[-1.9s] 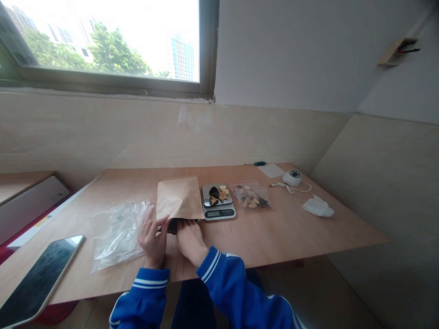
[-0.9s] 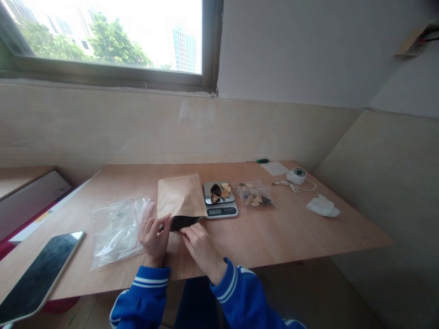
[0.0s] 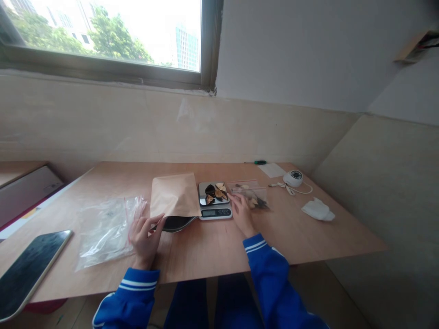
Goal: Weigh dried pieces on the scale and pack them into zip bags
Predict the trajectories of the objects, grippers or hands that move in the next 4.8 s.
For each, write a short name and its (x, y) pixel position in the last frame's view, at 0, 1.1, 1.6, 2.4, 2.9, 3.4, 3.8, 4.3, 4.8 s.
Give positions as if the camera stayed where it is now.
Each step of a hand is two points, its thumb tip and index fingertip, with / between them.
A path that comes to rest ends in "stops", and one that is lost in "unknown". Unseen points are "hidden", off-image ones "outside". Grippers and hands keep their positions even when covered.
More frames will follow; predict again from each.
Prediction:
left hand: (163, 219)/(161, 217) (129, 220)/(126, 219) (148, 219)/(145, 205) (158, 219)/(162, 214) (161, 221)/(165, 216) (162, 221)/(165, 216) (163, 221)/(167, 216) (161, 220)/(163, 215) (157, 219)/(158, 214)
right hand: (235, 202)/(228, 194) (238, 208)/(230, 207) (231, 214)/(221, 215) (176, 231)/(174, 224) (175, 215)/(174, 208) (178, 218)/(178, 217) unknown

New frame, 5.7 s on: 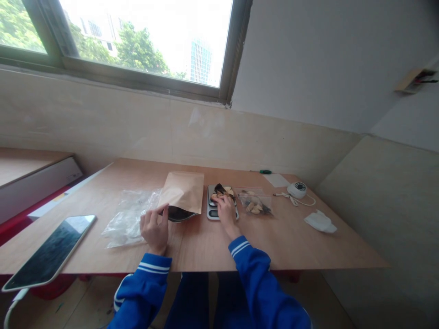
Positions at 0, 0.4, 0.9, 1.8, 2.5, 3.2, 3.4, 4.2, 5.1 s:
small clear zip bag: hidden hidden hidden (186, 206) (192, 211) (208, 202) stops
left hand: (166, 209)/(165, 205) (167, 209)/(166, 206) (155, 213)/(149, 206) (183, 223)/(189, 212) (174, 216)/(175, 214) (202, 210)/(198, 211) stops
right hand: (221, 203)/(213, 199) (231, 208)/(223, 205) (244, 210)/(237, 208) (190, 218)/(187, 211) (211, 207)/(209, 209) (227, 198)/(224, 196) (229, 196)/(226, 196) (217, 194)/(219, 182) (222, 188)/(224, 187)

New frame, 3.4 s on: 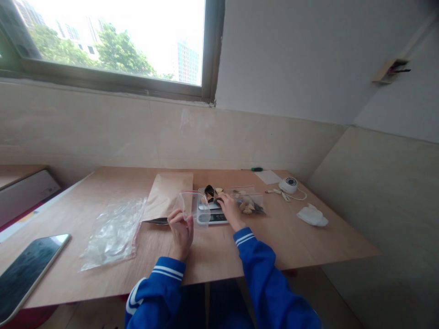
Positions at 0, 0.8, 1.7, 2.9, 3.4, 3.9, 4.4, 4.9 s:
small clear zip bag: (194, 208) (197, 213) (197, 210) (191, 217) (204, 220) (213, 228) stops
bunch of dried peel pieces: (214, 194) (212, 193) (215, 190) (192, 221) (204, 224) (213, 234) stops
left hand: (189, 217)/(184, 218) (190, 216)/(186, 217) (189, 216)/(186, 217) (182, 221)/(179, 221) (180, 218)/(178, 210) (196, 217)/(199, 220) stops
right hand: (219, 199)/(216, 198) (207, 198)/(208, 184) (211, 191)/(214, 189) (199, 214)/(202, 198) (224, 210)/(217, 211) (232, 219)/(225, 218) (236, 217)/(233, 217) (240, 218)/(235, 217)

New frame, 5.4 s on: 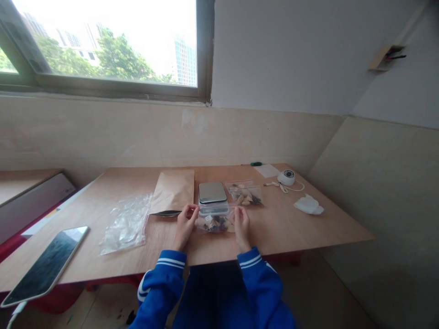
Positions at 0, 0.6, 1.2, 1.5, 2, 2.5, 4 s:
right hand: (236, 208)/(233, 209) (234, 208)/(231, 208) (228, 210)/(226, 209) stops

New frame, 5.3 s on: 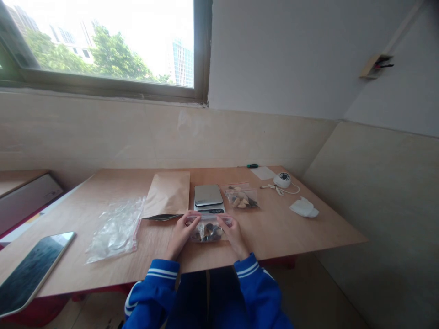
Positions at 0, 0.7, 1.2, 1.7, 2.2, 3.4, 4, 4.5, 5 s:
small clear zip bag: (207, 228) (208, 230) (207, 230) (207, 230) (208, 230) (208, 231) (207, 231) (204, 232) (241, 223)
bunch of dried peel pieces: (207, 232) (208, 233) (207, 233) (207, 232) (208, 232) (208, 234) (207, 234) (204, 235) (244, 226)
left hand: (200, 218)/(201, 216) (203, 219)/(202, 219) (203, 219)/(203, 220) (204, 221)/(204, 221) (204, 221)/(204, 221) (204, 221)/(204, 222) (203, 219)/(203, 220) (201, 220)/(200, 222) (194, 216)/(195, 226)
right hand: (218, 218)/(216, 216) (216, 219)/(214, 219) (216, 219)/(213, 218) (215, 220)/(213, 220) (215, 219)/(214, 220) (215, 220)/(214, 221) (217, 219)/(219, 207) (209, 218)/(206, 224) (239, 210)/(240, 216)

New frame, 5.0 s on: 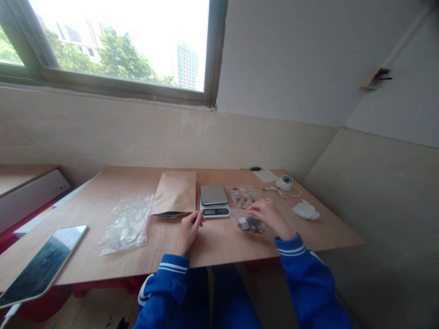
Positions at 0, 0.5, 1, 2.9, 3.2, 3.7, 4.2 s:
brown kraft paper pouch: (176, 193) (176, 193) (176, 193) (188, 204) (189, 201) (192, 198) (194, 197)
small clear zip bag: (248, 221) (248, 205) (248, 201) stops
bunch of dried peel pieces: (250, 225) (248, 211) (249, 205) stops
left hand: (203, 213)/(204, 223) (203, 212)/(203, 223) (198, 210)/(200, 218) (192, 215)/(194, 211) (193, 206)/(196, 204) (190, 195)/(190, 193) (189, 196)/(190, 195)
right hand: (246, 209)/(247, 215) (253, 198)/(247, 191) (243, 207)/(242, 198) (190, 221)/(189, 216) (197, 221)/(191, 221) (197, 214)/(193, 214) (200, 209)/(196, 211)

